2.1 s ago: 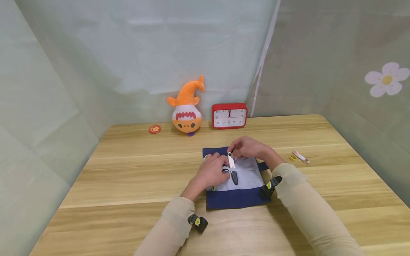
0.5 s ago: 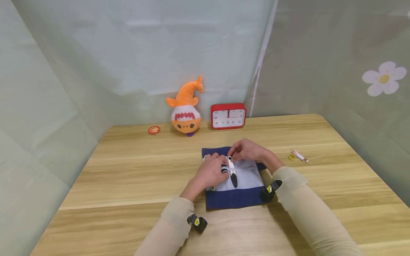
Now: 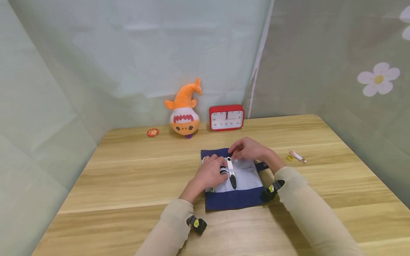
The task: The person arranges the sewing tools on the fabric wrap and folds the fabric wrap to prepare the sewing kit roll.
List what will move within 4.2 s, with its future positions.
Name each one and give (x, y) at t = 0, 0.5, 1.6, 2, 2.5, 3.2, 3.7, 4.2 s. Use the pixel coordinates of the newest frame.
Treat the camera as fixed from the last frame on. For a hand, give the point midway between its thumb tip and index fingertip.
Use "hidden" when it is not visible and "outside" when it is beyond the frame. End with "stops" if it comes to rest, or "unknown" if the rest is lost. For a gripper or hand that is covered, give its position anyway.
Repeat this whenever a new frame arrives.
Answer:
small pink and white needle case: (297, 156) (297, 156) (297, 155) (297, 147) (257, 149) (242, 161) stops
left hand: (220, 172) (220, 171) (230, 173) stops
right hand: (225, 155) (272, 139) (297, 160) (293, 151) (256, 146) (238, 155) (237, 155) (235, 156)

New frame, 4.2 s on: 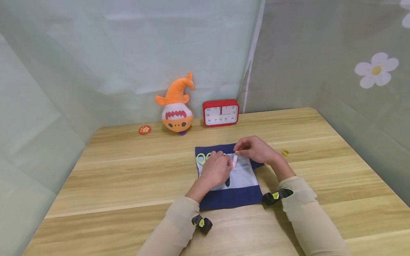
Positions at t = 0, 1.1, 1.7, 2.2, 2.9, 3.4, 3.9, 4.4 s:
small pink and white needle case: (235, 160) (234, 167) (234, 169) (234, 172) (234, 173) (234, 173) hidden hidden
left hand: (224, 168) (224, 168) (224, 167) (224, 167) (225, 168) (228, 167) (232, 167) (234, 167)
right hand: (230, 152) (225, 158) (227, 161) (226, 163) (234, 149) (272, 143) (281, 149) (282, 152)

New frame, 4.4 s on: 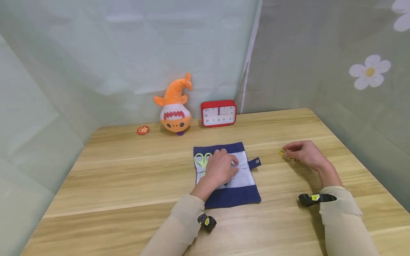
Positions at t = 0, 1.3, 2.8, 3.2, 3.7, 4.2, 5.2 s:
gold thimble ring: (282, 152) (269, 145) (244, 160) (244, 162) (244, 163) stops
right hand: (278, 151) (262, 146) (237, 161) (237, 161) (236, 164) (236, 167) (237, 169)

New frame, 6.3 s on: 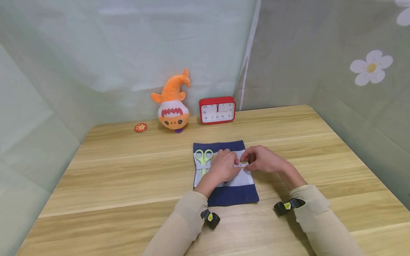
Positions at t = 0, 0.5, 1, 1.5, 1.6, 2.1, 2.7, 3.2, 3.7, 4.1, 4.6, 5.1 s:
small pink and white needle case: hidden hidden hidden (232, 170) (232, 170) (232, 170) (232, 170) (230, 166) (227, 160) (226, 158) stops
gold thimble ring: (243, 164) (244, 166) (243, 167) (244, 166) (244, 166) (244, 166) (244, 166) (240, 158) (230, 150) (224, 148) stops
left hand: (232, 168) (232, 168) (232, 168) (231, 162) (227, 157) (193, 147) (189, 148) (181, 163) (174, 182) (179, 193) (191, 188) (193, 190)
right hand: (237, 166) (237, 167) (238, 168) (242, 155) (244, 156) (245, 182) (245, 200) (255, 183) (252, 162) (246, 156) (245, 149) (244, 148)

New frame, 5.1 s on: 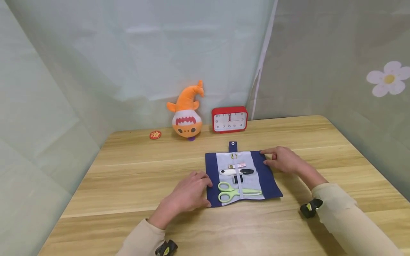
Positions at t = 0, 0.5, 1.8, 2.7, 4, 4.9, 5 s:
navy fabric wrap: (241, 177) (241, 177) (239, 176) (239, 171) stops
left hand: (204, 198) (206, 200) (206, 197) (205, 189) (201, 173) stops
right hand: (256, 158) (256, 157) (266, 186) (265, 178) (261, 167) (261, 170) (259, 170)

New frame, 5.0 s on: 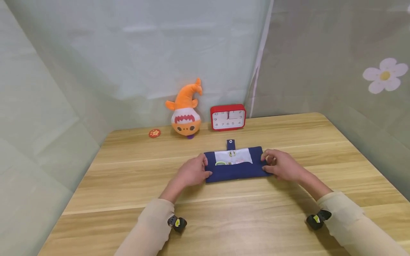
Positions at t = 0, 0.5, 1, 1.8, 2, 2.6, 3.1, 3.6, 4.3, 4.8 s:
navy fabric wrap: (236, 166) (237, 166) (237, 165) (237, 166) (237, 165) (236, 159) (235, 157) stops
left hand: (203, 171) (207, 172) (212, 177) (211, 175) (212, 172) (209, 161) (204, 153) (201, 152) stops
right hand: (257, 166) (255, 168) (257, 173) (258, 169) (257, 167) (254, 157) (250, 151) stops

